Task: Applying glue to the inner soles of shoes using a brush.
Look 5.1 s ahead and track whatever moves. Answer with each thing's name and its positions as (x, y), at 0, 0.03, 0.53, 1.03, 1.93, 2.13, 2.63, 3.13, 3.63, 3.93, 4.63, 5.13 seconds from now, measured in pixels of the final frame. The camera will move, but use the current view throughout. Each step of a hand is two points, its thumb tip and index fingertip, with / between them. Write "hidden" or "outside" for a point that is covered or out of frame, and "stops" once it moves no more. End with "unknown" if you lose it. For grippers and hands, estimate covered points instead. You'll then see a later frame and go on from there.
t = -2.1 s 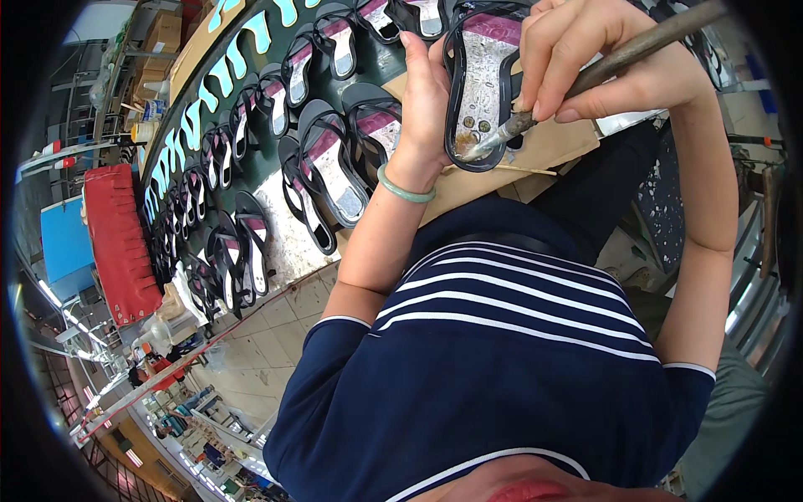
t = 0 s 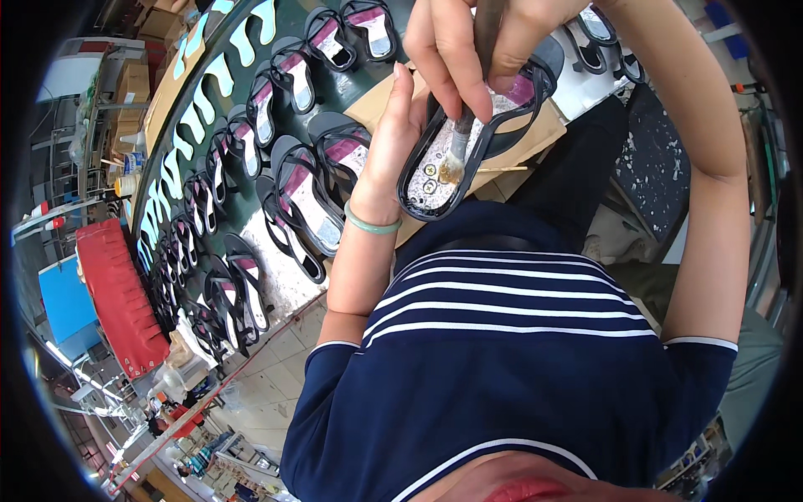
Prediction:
long-handled glue brush: (482, 63) (483, 62) (515, 51) (540, 40) (480, 141) (454, 149) (439, 152) (463, 154) (490, 174) (507, 185) (519, 195) (543, 194)
black heeled thong sandal: (474, 132) (475, 132) (480, 133) (481, 135) (330, 48) (336, 53) (332, 61) (321, 65) (310, 78) (303, 84) (294, 102) (293, 104)
left hand: (394, 58)/(473, 84) (394, 59)/(473, 86) (398, 64)/(480, 87) (396, 70)/(469, 77) (357, 81)/(339, 46) (372, 95)/(353, 68) (369, 102)/(341, 74) (359, 99)/(322, 71) (342, 115)/(310, 74) (338, 124)/(304, 80) (318, 138)/(288, 94) (312, 142)/(289, 98)
right hand: (509, 94)/(488, 119) (511, 92)/(491, 116) (540, 78)/(522, 92) (560, 75)/(540, 86) (404, 96)/(393, 76) (383, 106)/(377, 79) (384, 112)/(378, 92) (393, 110)/(396, 98) (420, 132)/(417, 118) (432, 136)/(435, 123) (446, 139)/(449, 134) (472, 137)/(476, 135)

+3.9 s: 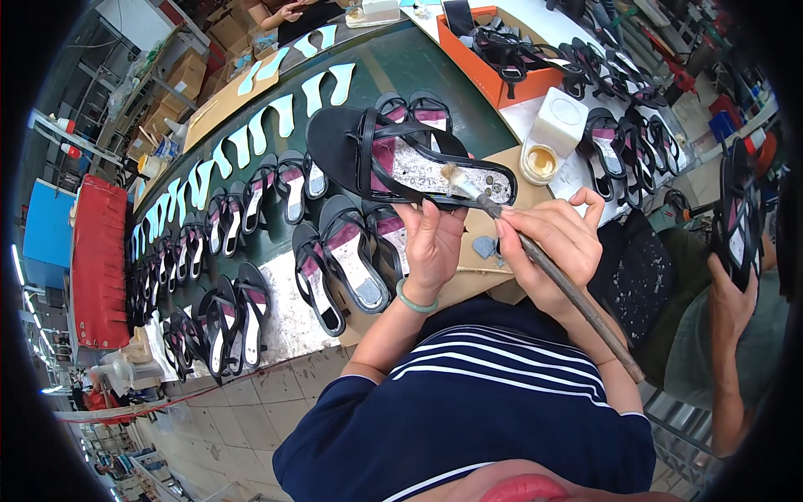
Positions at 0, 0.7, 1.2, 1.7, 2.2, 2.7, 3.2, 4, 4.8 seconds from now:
long-handled glue brush: (550, 267) (555, 276) (569, 277) (598, 249) (566, 163) (480, 237) (490, 160) (429, 192) (624, 170)
black heeled thong sandal: (408, 159) (396, 171) (394, 172) (397, 174) (334, 200) (255, 229) (310, 205) (429, 188) (421, 181)
small grey heel pad: (484, 247) (484, 247) (484, 247) (484, 247) (484, 247) (479, 246) (468, 250) (435, 261) (432, 243)
left hand: (428, 201)/(406, 156) (409, 207)/(390, 162) (401, 208)/(388, 165) (398, 200)/(392, 167) (311, 208)/(316, 182) (232, 247)/(237, 219) (281, 218)/(304, 192) (357, 179)/(421, 164) (355, 180)/(416, 159)
right hand: (505, 228)/(513, 219) (513, 232)/(518, 229) (528, 235)/(533, 233) (546, 225)/(553, 225) (531, 180)/(552, 198) (484, 245)/(482, 236) (496, 186)/(498, 179) (443, 253)/(441, 242) (649, 117)/(587, 105)

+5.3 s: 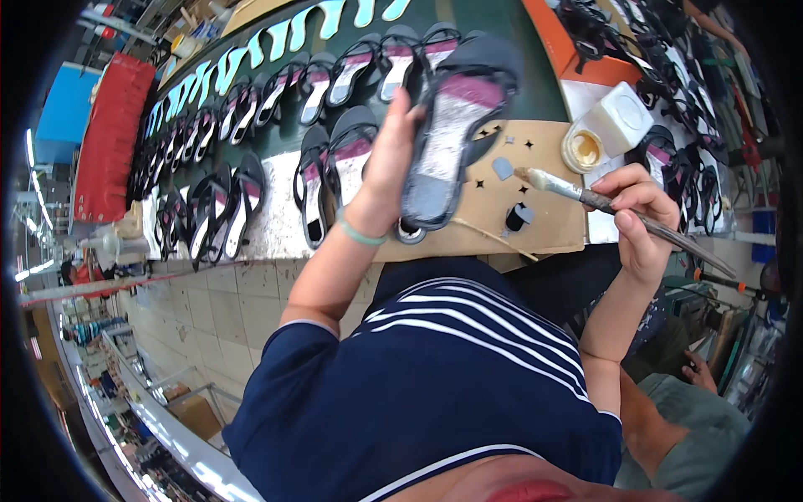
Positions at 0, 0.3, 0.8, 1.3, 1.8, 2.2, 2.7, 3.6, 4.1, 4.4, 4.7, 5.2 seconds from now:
long-handled glue brush: (627, 215) (639, 223) (645, 250) (648, 261) (641, 242) (641, 237) (648, 258) (651, 275) (645, 255) (651, 270) stops
black heeled thong sandal: (454, 128) (420, 94) (522, 45) (528, 52) stops
black heeled thong sandal: (439, 45) (439, 45) (439, 45) (439, 45) (439, 45) (473, 65) (490, 72) (496, 85) stops
black heeled thong sandal: hidden hidden (581, 22) (581, 22) (581, 22) (581, 22) (581, 22) (585, 0) (577, 5) (586, 24) (585, 14) (591, 12)
small grey heel pad: (428, 198) (403, 149) (532, 66) (536, 78) stops
left hand: (396, 87)/(461, 106) (377, 66)/(426, 84) (492, 28)/(507, 45) (513, 39)/(507, 56) (481, 23)/(478, 18) (475, 67)/(469, 43) (497, 44)/(494, 46) outside outside/(584, 2) outside/(598, 19) stops
right hand: (622, 214)/(613, 203) (630, 212)/(627, 191) (637, 234)/(629, 227) (640, 243)/(631, 237) (632, 225)/(624, 220) (631, 218)/(623, 213) (646, 240)/(637, 237) (648, 253)/(639, 249) (638, 235)/(630, 233) (646, 247)/(637, 245) stops

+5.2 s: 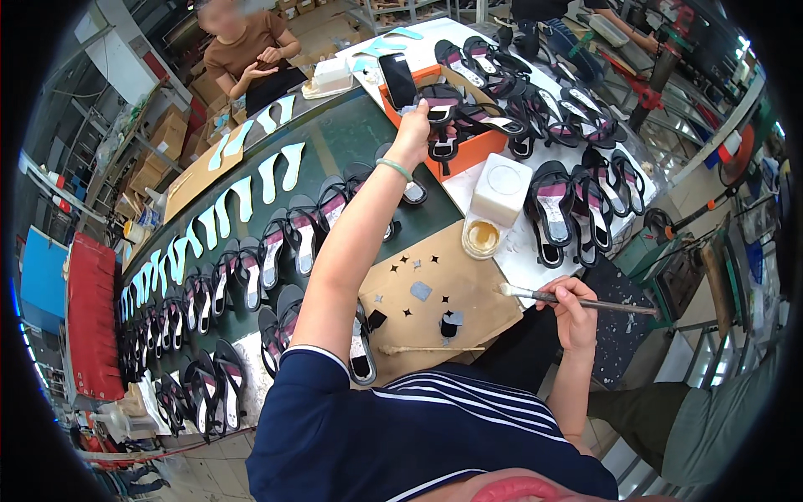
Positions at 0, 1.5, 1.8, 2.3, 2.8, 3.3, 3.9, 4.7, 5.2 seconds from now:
long-handled glue brush: (578, 301) (519, 253) (539, 238) (523, 214) (529, 221) (550, 263) (395, 300) (381, 312) (370, 314)
black heeled thong sandal: (205, 393) (206, 390) (200, 402) (140, 369) (217, 305) (300, 295) (286, 291) (311, 291) (313, 289)
left hand: (423, 98)/(444, 110) (211, 409)/(194, 406) (208, 426)/(194, 414) (165, 395)/(157, 368) (220, 326)/(243, 290) (274, 290)/(301, 271) (283, 283)/(283, 255) (296, 284)/(312, 253) (301, 285)/(308, 256)
right hand: (561, 289)/(553, 291) (505, 248)/(495, 239) (524, 237)/(520, 229) (495, 229)/(496, 228) (499, 225)/(495, 231) (555, 256)/(537, 252) (352, 297)/(334, 283) (341, 290)/(324, 278) (333, 292)/(317, 278)

